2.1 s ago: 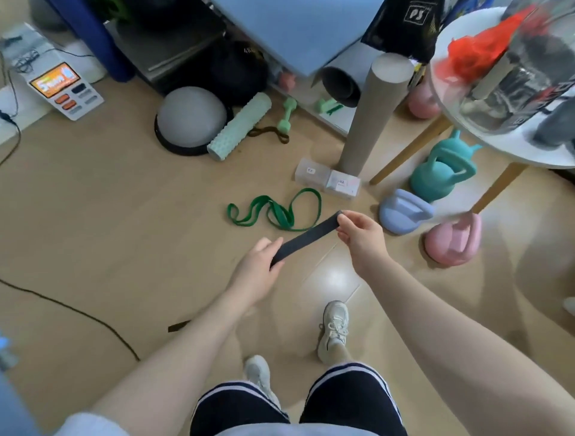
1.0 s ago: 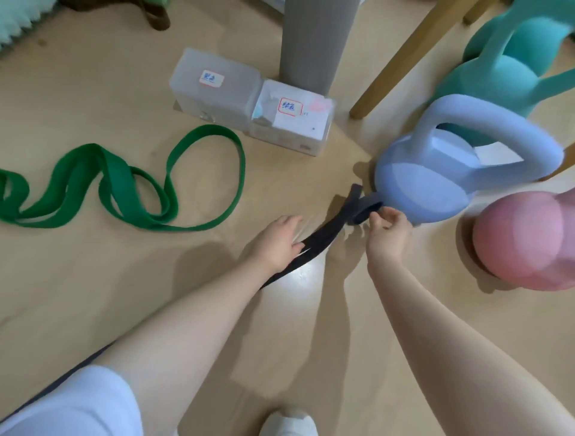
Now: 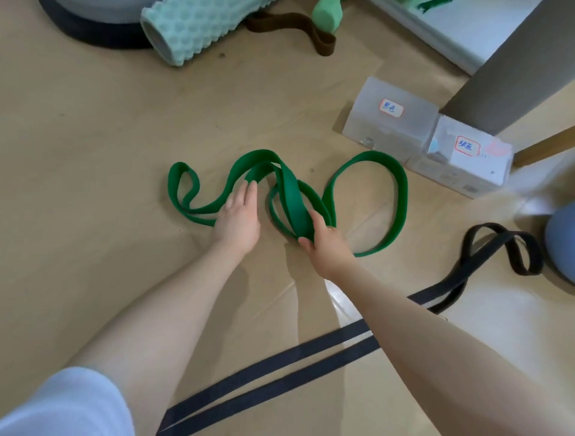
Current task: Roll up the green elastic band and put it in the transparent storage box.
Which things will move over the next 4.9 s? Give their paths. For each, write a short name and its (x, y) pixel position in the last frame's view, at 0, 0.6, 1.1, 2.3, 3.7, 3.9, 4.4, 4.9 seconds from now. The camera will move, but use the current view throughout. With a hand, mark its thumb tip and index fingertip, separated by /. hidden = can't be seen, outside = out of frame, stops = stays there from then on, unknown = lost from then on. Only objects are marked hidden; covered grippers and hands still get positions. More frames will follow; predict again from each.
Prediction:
green elastic band: (290, 198) (299, 178) (336, 209) (353, 206) (366, 215) (372, 215) (365, 217) (361, 218)
left hand: (252, 214)/(249, 177) (269, 216)/(265, 211) (322, 213)/(326, 208) (362, 246)/(364, 246) (363, 260)/(369, 246) (366, 259)/(372, 242) (361, 263)/(364, 246) (361, 267)/(358, 256)
right hand: (301, 236)/(310, 209) (340, 196)/(327, 149) (360, 261)/(337, 269) (360, 232)/(357, 229) (373, 261)/(368, 243) (382, 261)/(377, 243) (375, 271)/(370, 248) (365, 268)/(355, 252)

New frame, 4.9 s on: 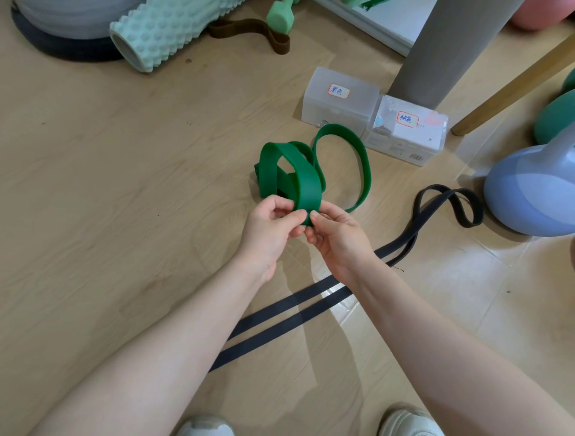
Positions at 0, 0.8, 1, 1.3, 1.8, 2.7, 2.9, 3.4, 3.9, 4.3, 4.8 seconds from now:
green elastic band: (307, 180) (312, 179) (310, 179) (315, 180) (314, 178) (306, 187) (307, 187) (308, 185) (303, 194) (290, 201) (288, 200)
left hand: (303, 214)/(301, 207) (304, 205)/(310, 191) (303, 209)/(309, 194) (305, 208)/(316, 195) (318, 200)/(317, 194) (295, 208)/(294, 207) (297, 207)/(299, 207) (305, 211)/(303, 187) (296, 219)/(295, 192) (284, 232)/(284, 208) (276, 227)/(274, 202)
right hand: (309, 217)/(299, 203) (316, 208)/(312, 200) (311, 223)/(310, 198) (316, 211)/(316, 202) (316, 194)/(301, 193) (299, 214)/(297, 203) (301, 213)/(293, 206) (307, 202)/(296, 199) (317, 212)/(332, 207) (292, 222)/(291, 215) (271, 220)/(287, 210)

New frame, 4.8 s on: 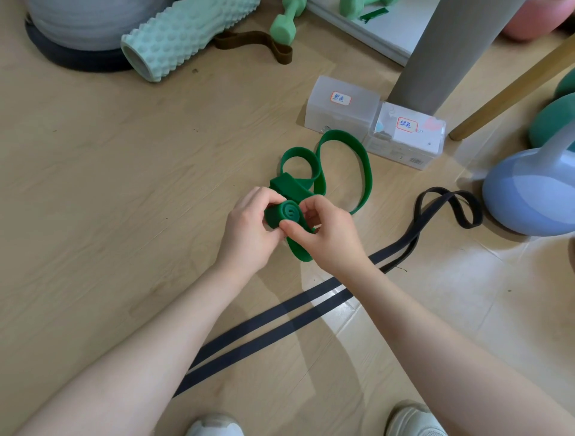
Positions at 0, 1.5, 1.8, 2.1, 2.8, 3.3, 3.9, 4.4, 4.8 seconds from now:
green elastic band: (296, 200) (298, 202) (295, 198) (294, 215) (300, 209) (298, 222) (290, 214) (293, 217) (305, 227)
left hand: (285, 226)/(283, 202) (292, 219)/(286, 201) (286, 213)/(290, 206) (300, 250)/(298, 235) (271, 211)/(274, 203) (290, 225)/(293, 205) (280, 210)/(278, 197) (282, 219)/(273, 216) (299, 237)/(289, 229)
right hand: (281, 218)/(295, 210) (290, 234)/(295, 218) (286, 220)/(290, 208) (293, 248)/(288, 236) (316, 238)/(309, 217) (299, 239)/(298, 203) (294, 219)/(295, 212) (289, 213)/(282, 202) (298, 229)/(306, 216)

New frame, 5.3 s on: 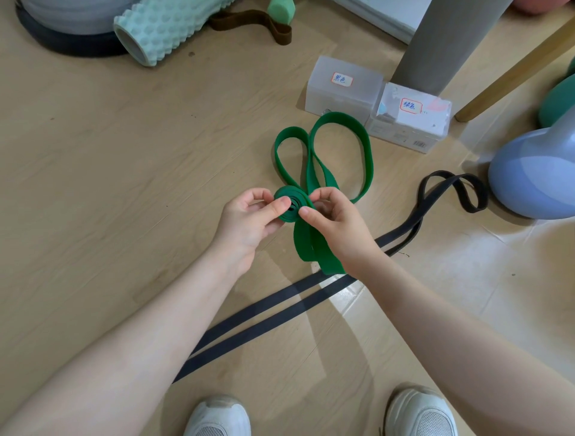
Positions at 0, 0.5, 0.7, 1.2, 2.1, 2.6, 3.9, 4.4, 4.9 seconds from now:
green elastic band: (299, 202) (305, 209) (307, 209) (307, 216) (302, 216) (301, 206) (295, 217) (292, 216) (276, 238)
left hand: (285, 200)/(276, 196) (293, 214)/(287, 217) (298, 217)/(288, 208) (300, 221)/(291, 213) (289, 214)/(282, 205) (287, 204)/(280, 202) (278, 215)/(270, 208) (277, 217)/(271, 216) (273, 235)/(267, 227)
right hand: (298, 207)/(305, 200) (304, 209)/(305, 204) (310, 210)/(308, 204) (313, 222)/(315, 210) (306, 225)/(308, 215) (294, 214)/(304, 197) (302, 227)/(303, 215) (291, 219)/(293, 208) (269, 241)/(275, 219)

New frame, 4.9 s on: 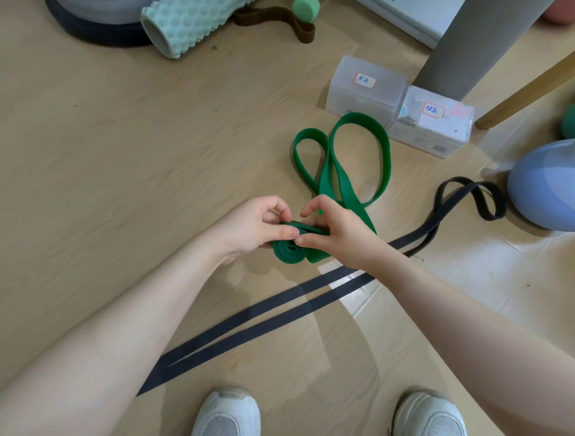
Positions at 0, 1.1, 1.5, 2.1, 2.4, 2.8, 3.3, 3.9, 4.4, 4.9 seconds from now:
green elastic band: (300, 234) (166, 197) (216, 190) (300, 191) (334, 184) (323, 188) (308, 211) (289, 244) (288, 218) (285, 209)
left hand: (298, 231)/(293, 223) (131, 192)/(122, 171) (194, 178)/(194, 160) (299, 182)/(309, 161) (323, 172)/(335, 154) (307, 172)/(313, 157) (292, 210)/(286, 208) (286, 246)/(280, 234) (273, 218)/(263, 207) (270, 206)/(262, 204)
right hand: (293, 237)/(300, 216) (188, 207)/(195, 178) (236, 207)/(220, 173) (307, 208)/(317, 193) (337, 198)/(350, 185) (325, 197)/(332, 184) (314, 211)/(309, 196) (292, 242)/(297, 228) (295, 242)/(302, 232) (294, 212)/(292, 191)

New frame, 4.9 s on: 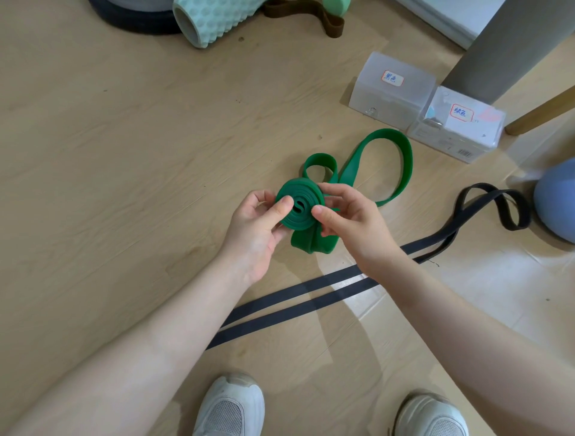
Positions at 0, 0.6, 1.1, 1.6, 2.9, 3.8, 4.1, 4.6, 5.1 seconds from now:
green elastic band: (305, 203) (312, 238) (304, 217) (312, 239) (221, 201) (269, 211) (297, 215) (293, 222) (284, 238)
left hand: (289, 199)/(282, 197) (311, 238)/(306, 221) (290, 209)/(280, 197) (311, 246)/(308, 214) (205, 201)/(198, 180) (255, 202)/(256, 192) (282, 206)/(284, 200) (280, 221)/(279, 214) (283, 229)/(279, 217)
right hand: (313, 207)/(313, 187) (317, 239)/(325, 219) (318, 230)/(320, 216) (319, 243)/(319, 224) (245, 209)/(246, 185) (304, 207)/(304, 208) (314, 204)/(318, 217) (299, 212)/(305, 210) (290, 227)/(295, 221)

